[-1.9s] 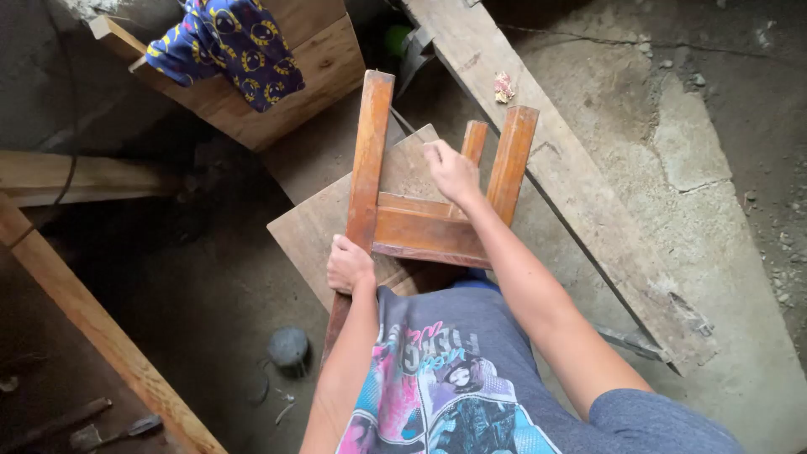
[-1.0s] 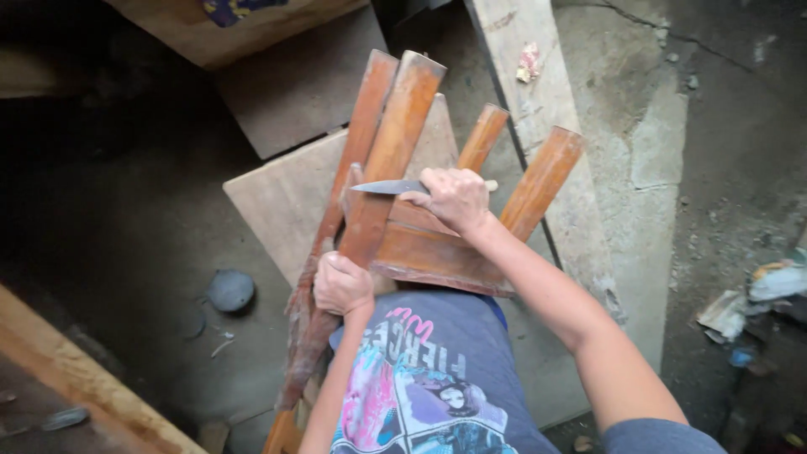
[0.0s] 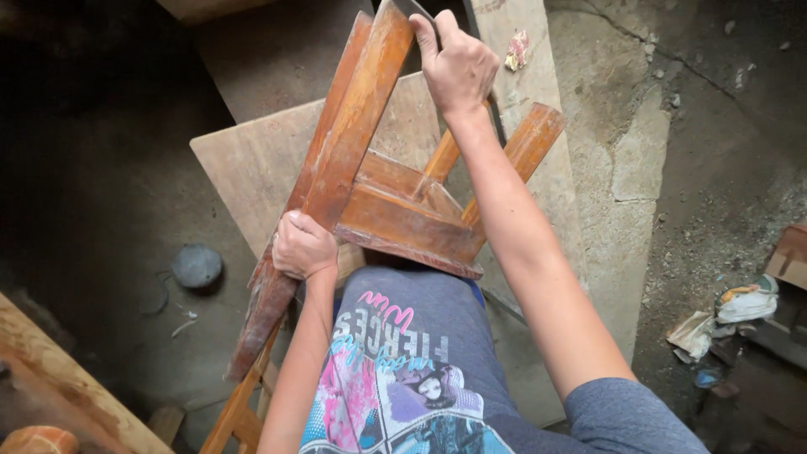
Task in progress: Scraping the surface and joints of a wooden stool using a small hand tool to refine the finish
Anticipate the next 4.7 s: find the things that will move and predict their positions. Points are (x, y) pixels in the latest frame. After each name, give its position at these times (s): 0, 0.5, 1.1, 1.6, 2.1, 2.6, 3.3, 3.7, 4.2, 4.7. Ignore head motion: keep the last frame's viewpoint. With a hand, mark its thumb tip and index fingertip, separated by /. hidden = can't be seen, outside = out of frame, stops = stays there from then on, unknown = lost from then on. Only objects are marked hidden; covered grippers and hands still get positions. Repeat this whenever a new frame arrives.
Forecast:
knife with pale wooden handle: (444, 44) (455, 42) (440, 91) (435, 101) (439, 105) (430, 118) (468, 43) (437, 103) (422, 136) (470, 83)
right hand: (412, 24)/(441, 37) (428, 29)/(458, 49) (409, 82)/(431, 98) (405, 95)/(427, 102) (404, 98)/(431, 110) (396, 116)/(423, 123) (437, 30)/(462, 51) (395, 94)/(424, 106) (390, 131)/(413, 137) (467, 38)/(459, 69)

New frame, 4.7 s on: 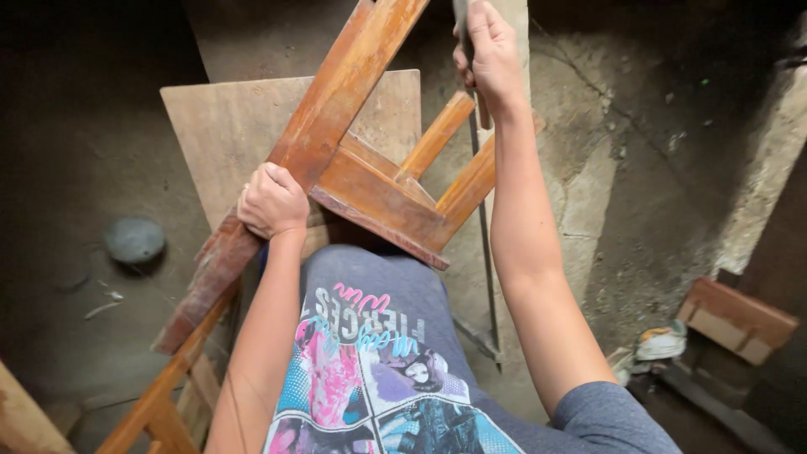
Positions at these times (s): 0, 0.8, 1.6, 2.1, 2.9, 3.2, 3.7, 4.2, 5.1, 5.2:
knife with pale wooden handle: (472, 50) (452, 67) (466, 45) (442, 68) (458, 51) (477, 32) (474, 33) (449, 52) (468, 38) (433, 68)
right hand: (476, 4)/(463, 36) (407, 40)/(437, 67) (420, 13)/(443, 43) (391, 45)/(413, 71) (409, 18)/(426, 50) outside/(454, 18) outside/(445, 29) (402, 23)/(426, 50) (417, 5)/(436, 31) (379, 53)/(410, 68)

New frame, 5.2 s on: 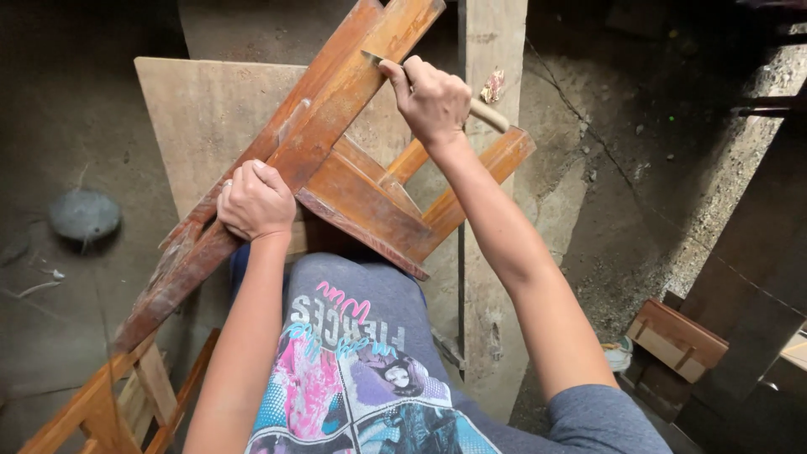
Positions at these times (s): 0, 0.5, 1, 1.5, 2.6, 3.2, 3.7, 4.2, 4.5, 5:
knife with pale wooden handle: (436, 88) (446, 81) (472, 66) (496, 64) (474, 99) (505, 69) (485, 85) (466, 101) (454, 111) (441, 124)
right hand: (384, 67)/(413, 85) (393, 51)/(412, 80) (414, 23)/(436, 54) (457, 17)/(474, 51) (421, 68)/(446, 92) (459, 23)/(472, 59) unknown

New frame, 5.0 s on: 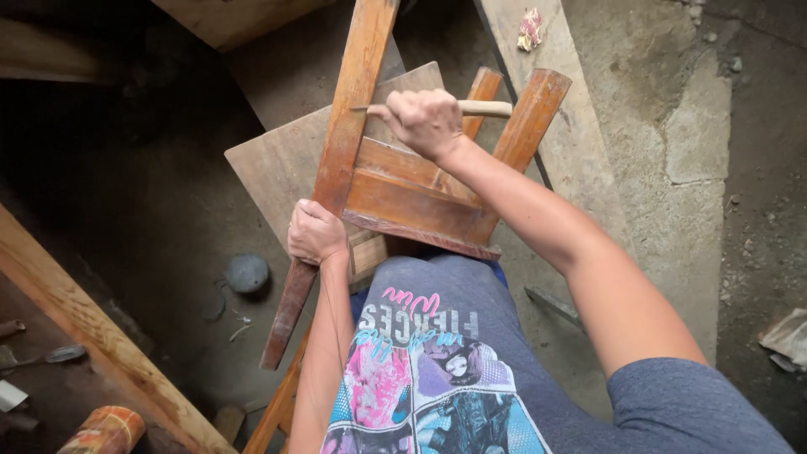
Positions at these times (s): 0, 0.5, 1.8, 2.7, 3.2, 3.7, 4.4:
small varnished wooden chair: (372, 194) (370, 193) (371, 196) (351, 194) (345, 195) stops
knife with pale wooden handle: (431, 108) (430, 108) hidden (446, 50) (435, 73) (409, 118) (427, 78)

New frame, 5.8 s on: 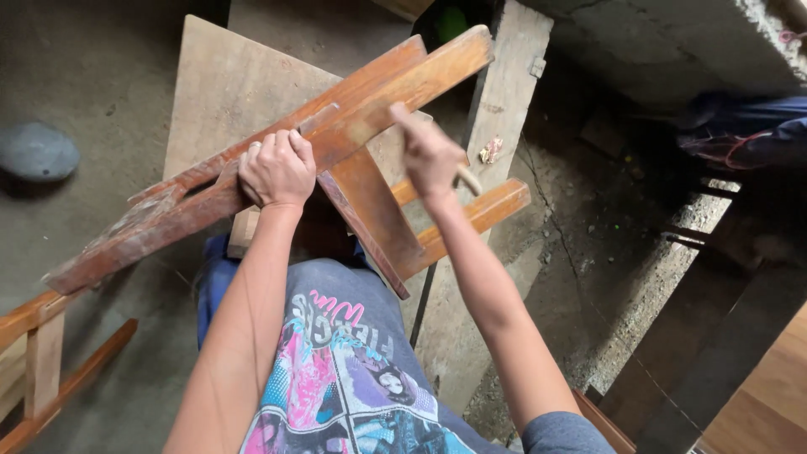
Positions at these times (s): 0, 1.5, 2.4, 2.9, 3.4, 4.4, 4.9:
small varnished wooden chair: (335, 158) (327, 162) (319, 159) (314, 160) (297, 163) stops
knife with pale wooden handle: (436, 148) (424, 144) (450, 122) (487, 95) (497, 77) (462, 76) (371, 130)
left hand: (291, 133)/(289, 147) (288, 135)/(285, 150) (287, 136)/(283, 151) (284, 136)/(283, 146) (267, 135)/(260, 129) stops
right hand: (414, 122)/(396, 109) (408, 105)/(399, 97) (432, 93)/(417, 70) (451, 68)/(433, 56) (455, 44)/(447, 45) (433, 48)/(419, 35) (349, 115)/(323, 102)

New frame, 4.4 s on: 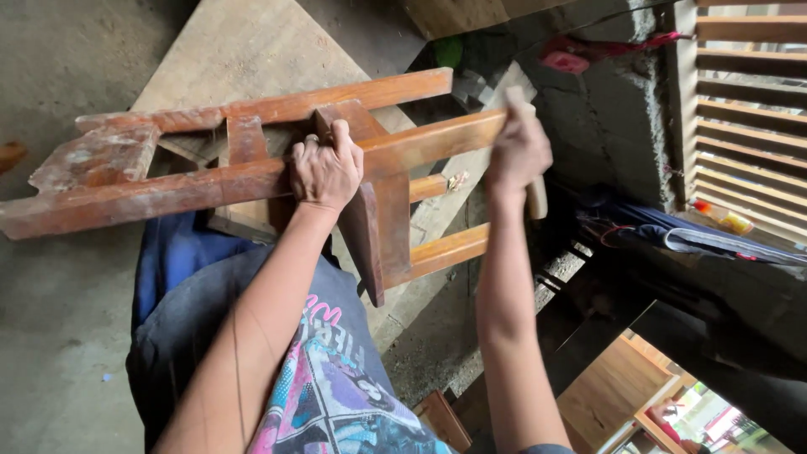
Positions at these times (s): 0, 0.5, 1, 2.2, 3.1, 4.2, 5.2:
small varnished wooden chair: (367, 170) (370, 170) (385, 163) (377, 167) stops
knife with pale wooden handle: (525, 149) (447, 169) (467, 173) (554, 150) (524, 168) (480, 182) (488, 178)
right hand: (509, 117)/(503, 102) (429, 148)/(413, 130) (456, 146)/(450, 128) (548, 120)/(553, 99) (520, 133)/(523, 115) (478, 153)/(477, 137) (473, 136)/(463, 120)

